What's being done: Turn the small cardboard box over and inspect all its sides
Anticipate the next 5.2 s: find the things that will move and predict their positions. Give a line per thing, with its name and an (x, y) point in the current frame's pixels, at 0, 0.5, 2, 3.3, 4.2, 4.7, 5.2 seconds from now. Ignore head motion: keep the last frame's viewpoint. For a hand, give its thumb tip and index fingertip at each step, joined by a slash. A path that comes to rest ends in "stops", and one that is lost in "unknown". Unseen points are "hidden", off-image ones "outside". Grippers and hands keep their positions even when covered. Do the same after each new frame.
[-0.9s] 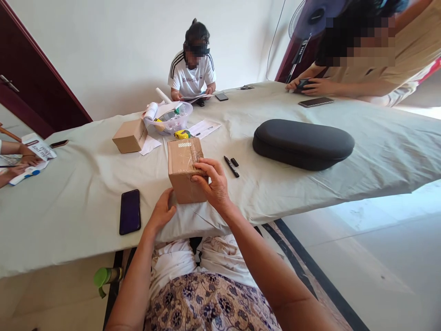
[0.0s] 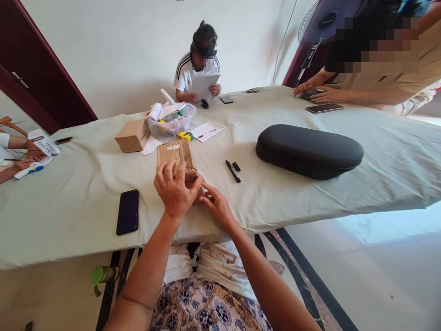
flat brown cardboard box with black scribbles: (176, 167) (181, 169) (187, 172) (190, 176) (187, 181) (186, 181) (182, 180)
left hand: (198, 175)/(185, 165) (158, 177)/(152, 175) (151, 178)/(159, 177) (161, 173)/(163, 171) (161, 176)/(162, 174) (159, 176)/(161, 174) (154, 178)/(157, 175)
right hand: (199, 197)/(200, 183) (202, 180)/(202, 175) (216, 167)/(209, 158) (212, 160)/(209, 164) (207, 154)/(208, 165) (210, 194)/(209, 181) (207, 193)/(207, 179)

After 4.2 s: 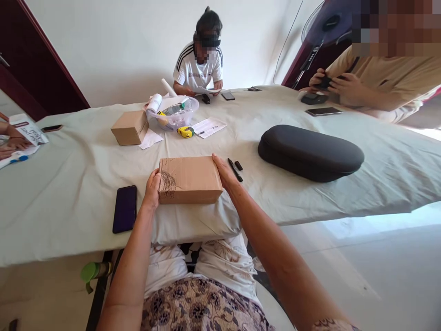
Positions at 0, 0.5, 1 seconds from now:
right hand: (213, 152)/(211, 163) (215, 193)/(213, 180) (212, 193)/(211, 178)

